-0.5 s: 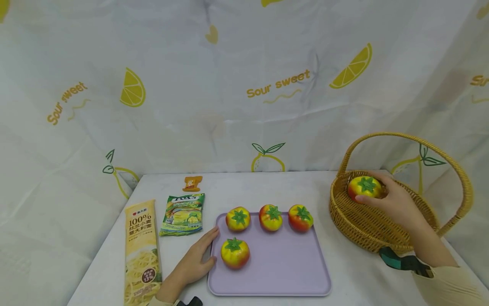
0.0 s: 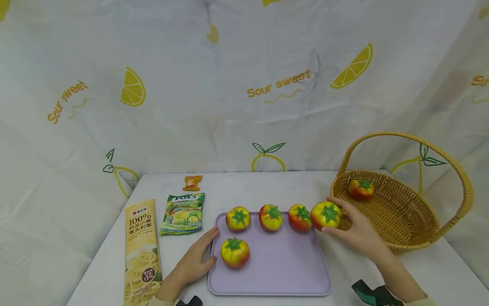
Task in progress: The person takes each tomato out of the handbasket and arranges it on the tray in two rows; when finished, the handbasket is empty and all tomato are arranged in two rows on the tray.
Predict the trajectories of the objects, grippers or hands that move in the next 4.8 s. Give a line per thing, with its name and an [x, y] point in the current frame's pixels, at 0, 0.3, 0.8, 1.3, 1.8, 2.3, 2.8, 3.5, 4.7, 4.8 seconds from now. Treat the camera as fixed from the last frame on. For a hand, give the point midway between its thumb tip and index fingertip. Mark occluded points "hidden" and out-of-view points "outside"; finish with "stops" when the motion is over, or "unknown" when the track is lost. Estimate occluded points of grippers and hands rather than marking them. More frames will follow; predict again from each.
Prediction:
yellow-red tomato with green top: [326, 216] [297, 240] [274, 252] stops
right hand: [331, 214] [301, 237] [278, 249] [275, 250] [276, 249] [276, 248] [293, 236] [358, 185] [375, 183] [375, 184]

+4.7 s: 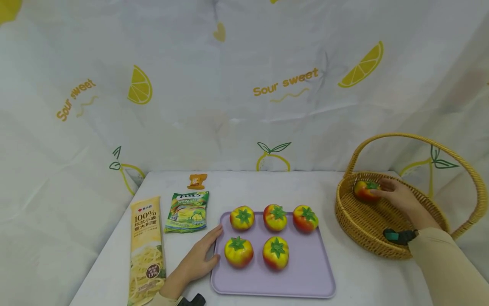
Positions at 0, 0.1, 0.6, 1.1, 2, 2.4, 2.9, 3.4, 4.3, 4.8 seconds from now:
yellow-red tomato with green top: [368, 191] [367, 191] [368, 191] [369, 190] [369, 184] [354, 203] [328, 236] [315, 252] [312, 256] [307, 254]
right hand: [383, 185] [383, 186] [382, 188] [383, 186] [381, 182] [367, 202] [339, 235] [326, 251] [321, 253] [322, 254]

